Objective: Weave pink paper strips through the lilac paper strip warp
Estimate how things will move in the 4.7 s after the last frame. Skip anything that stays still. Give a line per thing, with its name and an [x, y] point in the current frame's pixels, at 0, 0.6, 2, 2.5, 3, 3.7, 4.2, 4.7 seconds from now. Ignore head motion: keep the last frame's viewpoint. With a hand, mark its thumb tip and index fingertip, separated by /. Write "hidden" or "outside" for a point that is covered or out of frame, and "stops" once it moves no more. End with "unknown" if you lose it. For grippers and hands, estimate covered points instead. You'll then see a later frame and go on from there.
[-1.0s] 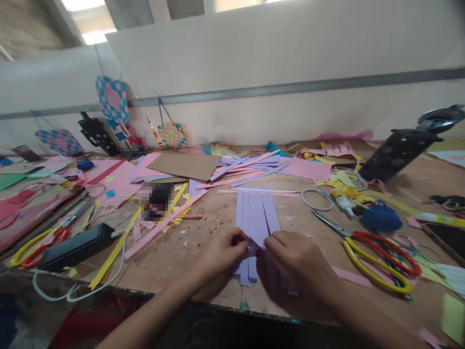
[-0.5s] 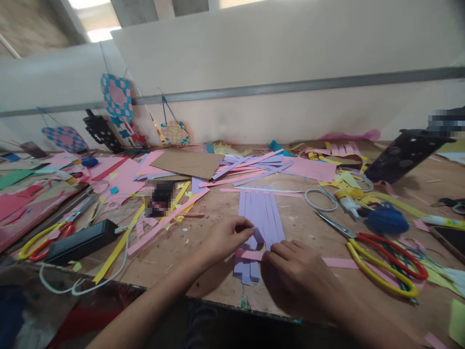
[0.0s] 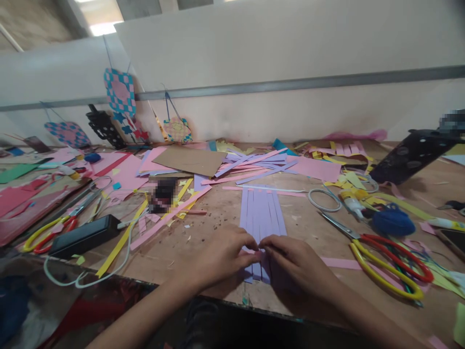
pink paper strip: [325, 262] [319, 265] [318, 269] [250, 262] [268, 256] [273, 250] [268, 233] [269, 233]
left hand: [258, 258]/[258, 255] [245, 271]/[246, 275] [247, 250]/[243, 243] [238, 255]/[242, 237] [218, 231]/[226, 222] [234, 274]/[236, 243] [238, 256]/[232, 229] [237, 258]/[234, 232]
right hand: [266, 247]/[261, 254] [267, 255]/[264, 265] [262, 266]/[263, 274] unknown

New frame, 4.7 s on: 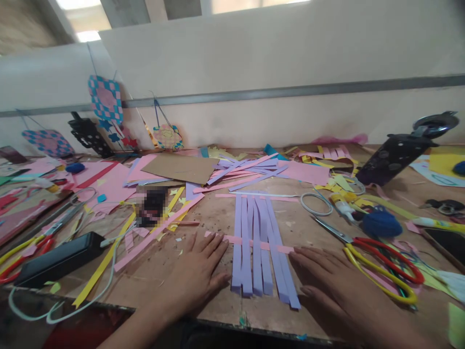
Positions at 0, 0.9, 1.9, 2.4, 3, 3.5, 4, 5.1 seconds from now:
pink paper strip: [264, 245] [261, 244] [261, 244] [261, 244] [261, 244] [261, 244] [262, 242] [256, 239]
left hand: [233, 273]/[229, 244] [271, 341]/[271, 279] [250, 309]/[260, 276] [248, 302]/[251, 266] [251, 304]/[254, 267] [283, 341]/[281, 282] [280, 342]/[279, 282] [281, 346]/[280, 284]
right hand: [302, 287]/[288, 257] [279, 289]/[263, 259] [267, 287]/[253, 256] [263, 283]/[248, 255] [270, 281]/[255, 251] [280, 277]/[269, 248] [273, 270]/[263, 246] [268, 259]/[260, 236]

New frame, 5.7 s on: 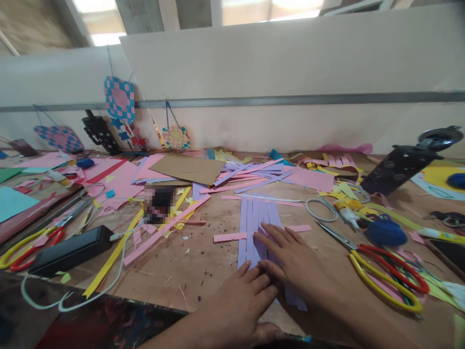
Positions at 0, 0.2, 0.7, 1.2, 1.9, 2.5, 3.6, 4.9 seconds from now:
left hand: [289, 343]/[286, 286] [291, 345]/[286, 285] [286, 338]/[285, 281] [300, 334]/[296, 277] [299, 341]/[295, 279] [301, 337]/[298, 274] [270, 241]/[266, 216] [268, 222]/[263, 206]
right hand: [266, 259]/[255, 237] [262, 255]/[254, 235] [270, 245]/[262, 226] [296, 273]/[283, 247] [291, 254]/[281, 232] [276, 249]/[267, 232] [267, 227]/[260, 214] [268, 211]/[261, 198]

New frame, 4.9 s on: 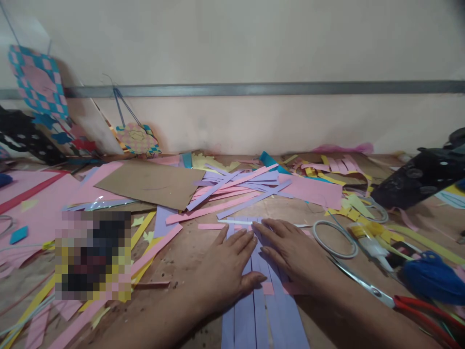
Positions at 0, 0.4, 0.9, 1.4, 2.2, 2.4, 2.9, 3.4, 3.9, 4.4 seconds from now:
pink paper strip: [266, 288] [266, 288] [266, 288] [266, 288] [266, 288] [266, 288] [266, 288] [268, 288] [253, 286] [261, 282]
left hand: [268, 277]/[258, 241] [267, 280]/[257, 243] [265, 280]/[255, 246] [259, 272]/[255, 244] [263, 273]/[257, 241] [263, 273]/[258, 242] [263, 275]/[257, 241] [248, 254]/[253, 234] [224, 346]/[222, 283] [229, 323]/[224, 266]
right hand: [264, 247]/[254, 227] [261, 241]/[251, 228] [261, 241]/[253, 223] [261, 242]/[251, 228] [266, 243]/[257, 225] [264, 248]/[256, 230] [265, 250]/[260, 228] [291, 276]/[272, 248] [306, 322]/[284, 285] [307, 319]/[286, 284]

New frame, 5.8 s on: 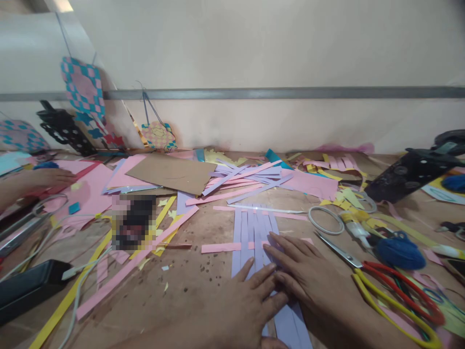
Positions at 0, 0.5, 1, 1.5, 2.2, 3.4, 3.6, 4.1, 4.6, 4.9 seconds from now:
pink paper strip: [257, 245] [256, 237] [256, 237] [256, 236] [258, 238] [257, 236] stops
left hand: outside/[295, 290] outside/[293, 293] [285, 333]/[277, 271] [283, 345]/[280, 275] [251, 265]/[252, 238] [228, 231]/[226, 233] [225, 225]/[228, 226] [234, 233]/[240, 226] [277, 318]/[272, 266] [274, 320]/[274, 264]
right hand: [279, 270]/[264, 249] [275, 257]/[262, 240] [272, 260]/[261, 243] [271, 253]/[262, 235] [268, 257]/[262, 237] [259, 276]/[244, 251] [258, 277]/[244, 250] [258, 274]/[246, 248] [271, 258]/[259, 240] [270, 255]/[259, 237]

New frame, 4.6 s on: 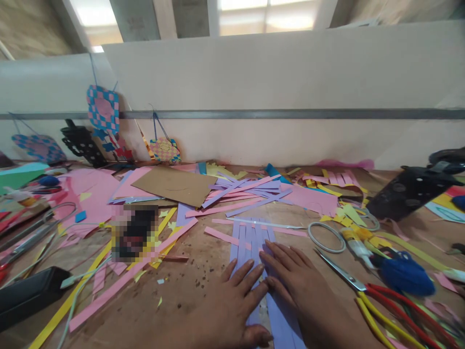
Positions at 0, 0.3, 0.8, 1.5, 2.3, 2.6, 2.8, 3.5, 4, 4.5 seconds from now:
lilac paper strip warp: [257, 275] [257, 275] [257, 275] [257, 275] [263, 304] [263, 301] [265, 297] [261, 285] [263, 281] [263, 275]
left hand: [275, 343]/[271, 285] [272, 346]/[272, 282] [275, 346]/[271, 283] [271, 330]/[272, 276] [243, 257]/[249, 253] [248, 248]/[254, 244] [252, 241]/[257, 237] [251, 233]/[254, 232] [251, 226]/[253, 226] [250, 222]/[251, 223]
right hand: [270, 276]/[258, 256] [269, 273]/[258, 252] [267, 270]/[258, 251] [272, 260]/[261, 246] [256, 253]/[243, 249] unknown

